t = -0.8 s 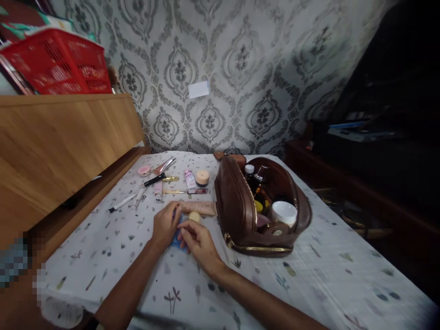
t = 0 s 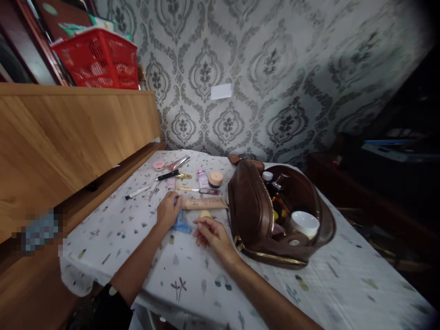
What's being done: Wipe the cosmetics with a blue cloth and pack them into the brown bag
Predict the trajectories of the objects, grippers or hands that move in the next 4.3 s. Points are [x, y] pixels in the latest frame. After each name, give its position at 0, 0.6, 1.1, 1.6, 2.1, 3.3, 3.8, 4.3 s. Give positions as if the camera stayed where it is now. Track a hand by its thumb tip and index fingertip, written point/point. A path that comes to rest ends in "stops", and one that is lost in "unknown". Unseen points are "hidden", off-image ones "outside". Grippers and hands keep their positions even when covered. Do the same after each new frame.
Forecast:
blue cloth: [181, 224] [172, 212] [168, 212] [158, 207] [157, 208] hidden [160, 197] [196, 231]
black tube with silver cap: [168, 175] [168, 175] [168, 175] [168, 175] [168, 175] hidden [168, 175] [203, 208]
left hand: [179, 197]/[180, 199] [175, 190]/[167, 189] [163, 187]/[162, 190] [151, 184]/[151, 186] [153, 192]/[151, 193] unknown

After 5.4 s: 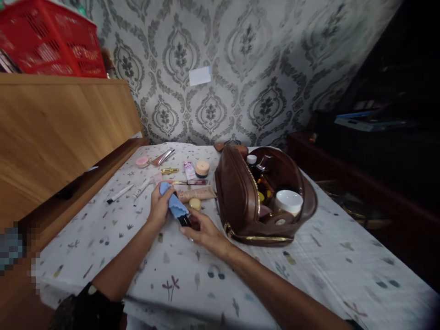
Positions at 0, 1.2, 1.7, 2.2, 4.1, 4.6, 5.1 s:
blue cloth: [174, 203] [170, 207] [165, 201] [166, 196] [151, 192] [148, 195] [180, 180]
left hand: [175, 186]/[171, 183] [172, 184]/[166, 196] [156, 177]/[160, 189] [174, 191]/[169, 184] [154, 177]/[154, 184] [147, 178]/[144, 185] [187, 167]/[184, 167]
right hand: [178, 229]/[177, 212] [181, 233]/[178, 232] [182, 233]/[179, 227] [177, 239]/[179, 224] [197, 241]/[189, 240] [195, 238]/[185, 229] [201, 240]/[190, 231]

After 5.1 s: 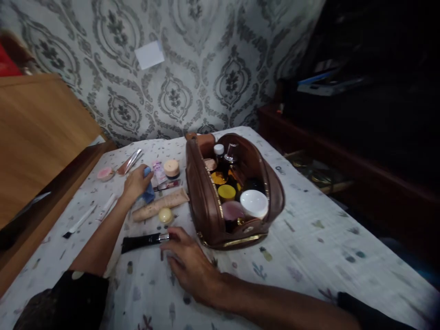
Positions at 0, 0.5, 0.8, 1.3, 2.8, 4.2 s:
blue cloth: [148, 188] [153, 184] [149, 190] [107, 213] [128, 245] hidden
white makeup brush with black bristles: [80, 221] [80, 221] [80, 221] hidden [152, 225] [145, 220]
left hand: [152, 172]/[150, 172] [157, 170]/[154, 170] [153, 183]/[152, 181] [106, 197]/[108, 196] [134, 228]/[137, 235] unknown
right hand: [172, 259]/[158, 253] [170, 259]/[162, 259] [172, 258]/[163, 258] [178, 251]/[164, 253] [151, 240]/[153, 233] [156, 251]/[164, 258]

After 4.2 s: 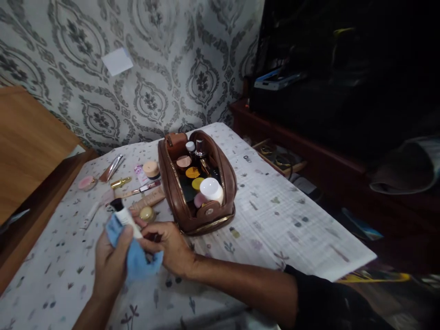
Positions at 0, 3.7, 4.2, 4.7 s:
white makeup brush with black bristles: [128, 221] [184, 170] hidden hidden
right hand: [130, 242]/[141, 249] [193, 181]/[190, 180] [185, 181]/[180, 183] [191, 187]/[185, 185]

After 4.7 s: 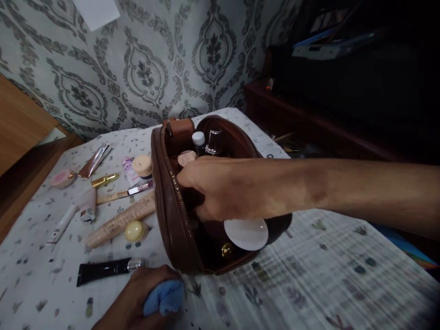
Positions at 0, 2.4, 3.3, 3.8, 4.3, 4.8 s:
blue cloth: [164, 298] [166, 296] [113, 280] outside [58, 315] outside
black tube with silver cap: [108, 270] [108, 270] [122, 273] outside [47, 329] outside
left hand: [177, 312]/[183, 293] [178, 306]/[191, 285] [117, 282]/[120, 262] outside/[102, 309] [17, 315]/[78, 277] outside
right hand: [199, 211]/[188, 207] [186, 141]/[191, 187] unknown

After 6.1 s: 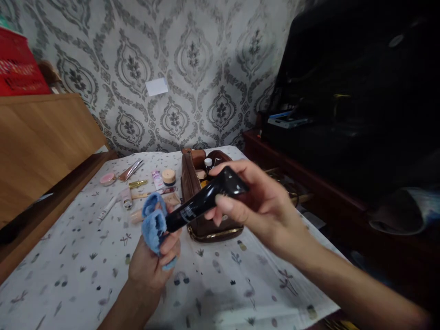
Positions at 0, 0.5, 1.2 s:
blue cloth: [155, 225] [168, 230] [173, 230]
black tube with silver cap: [203, 200] [222, 170] hidden
left hand: [172, 211]/[172, 215] [171, 226]/[166, 232] [176, 226]/[169, 236]
right hand: [216, 198]/[212, 176] [222, 167]/[228, 160] [202, 185]/[200, 182]

